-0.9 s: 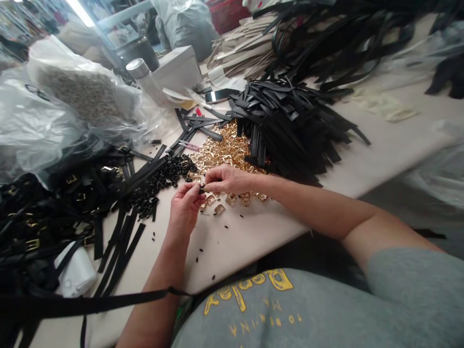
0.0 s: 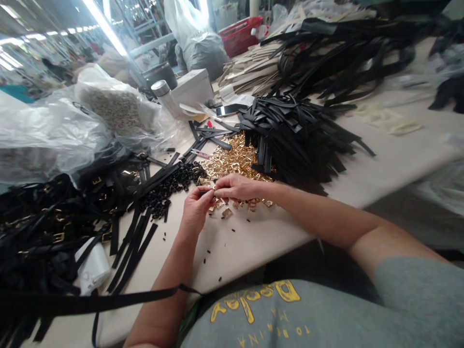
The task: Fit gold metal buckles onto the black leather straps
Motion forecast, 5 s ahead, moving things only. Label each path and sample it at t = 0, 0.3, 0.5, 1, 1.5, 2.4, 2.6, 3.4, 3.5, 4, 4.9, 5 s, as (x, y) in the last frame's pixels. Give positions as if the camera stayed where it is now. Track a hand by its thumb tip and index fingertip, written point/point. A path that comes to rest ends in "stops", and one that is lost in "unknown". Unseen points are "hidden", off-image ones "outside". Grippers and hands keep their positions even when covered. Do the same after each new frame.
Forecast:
black leather strap: (204, 192) (205, 190) (205, 190) (205, 194) (204, 193) (209, 193) (212, 187) (214, 195) (216, 196) (213, 180) (204, 155) (205, 163)
left hand: (215, 193)/(208, 190) (214, 193)/(209, 186) (212, 193)/(208, 188) (216, 193)/(209, 190) (214, 192)/(207, 190) (221, 192)/(215, 191) (216, 192)/(217, 185) (216, 196)/(213, 195) (218, 197)/(214, 196) (211, 191)/(212, 193) stops
right hand: (214, 195)/(220, 199) (214, 191)/(221, 196) (215, 194)/(221, 197) (217, 192)/(226, 198) (218, 192)/(226, 197) (220, 194)/(222, 196) (222, 187)/(226, 189) (220, 194)/(227, 193) (220, 192)/(227, 192) (216, 189)/(222, 187) (213, 182)/(208, 188) (213, 181)/(209, 187)

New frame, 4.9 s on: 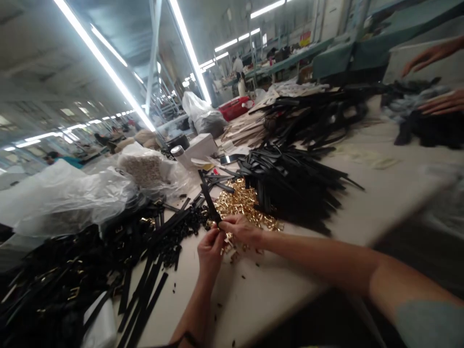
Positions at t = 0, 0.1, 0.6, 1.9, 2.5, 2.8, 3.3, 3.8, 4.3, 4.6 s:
black leather strap: (210, 201) (211, 208) (204, 225) (207, 217) (206, 213) (209, 215) (210, 215) (213, 222) (218, 227) (218, 225)
small black keeper loop: hidden hidden hidden hidden (186, 229) (209, 225) (213, 224) (216, 227) (220, 229) (220, 225)
left hand: (224, 232)/(223, 231) (221, 232)/(221, 232) (216, 233)/(215, 227) (153, 259)/(154, 259) (185, 231)/(182, 233) (207, 224)/(205, 226) (215, 226)/(211, 225) (216, 227)/(212, 224) (219, 229)/(216, 227) (219, 228)/(216, 224)
right hand: (218, 225)/(215, 230) (219, 224)/(216, 230) (216, 238)/(220, 243) (220, 228)/(225, 232) (221, 226)/(225, 230) (219, 226)/(225, 232) (219, 227)/(225, 232) (222, 229)/(226, 235) (225, 231)/(231, 236) (224, 227)/(228, 233)

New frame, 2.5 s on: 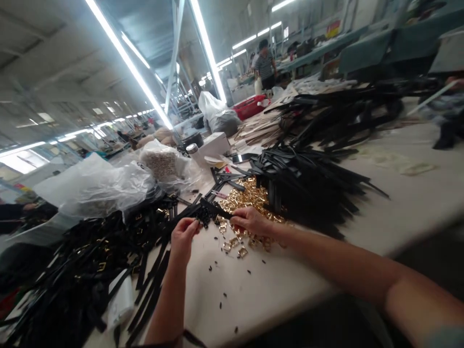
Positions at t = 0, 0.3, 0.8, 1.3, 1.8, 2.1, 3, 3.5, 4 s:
black leather strap: (216, 209) (219, 211) (220, 211) (223, 218) (227, 223) (227, 221) (215, 213) (215, 226) (209, 226)
small black keeper loop: (197, 221) (218, 220) (222, 219) (225, 222) (228, 224) (229, 221) (221, 217) hidden hidden
left hand: (196, 223)/(194, 225) (217, 219)/(214, 220) (224, 221)/(220, 220) (225, 222)/(221, 220) (228, 224)/(225, 222) (228, 223)/(225, 220) (225, 221)/(224, 222) unknown
right hand: (230, 221)/(233, 226) (228, 221)/(234, 228) (228, 222)/(233, 228) (230, 225)/(234, 231) (233, 227)/(239, 233) (232, 224)/(236, 230) (229, 220)/(232, 226) (236, 236)/(235, 234) (229, 227)/(230, 227)

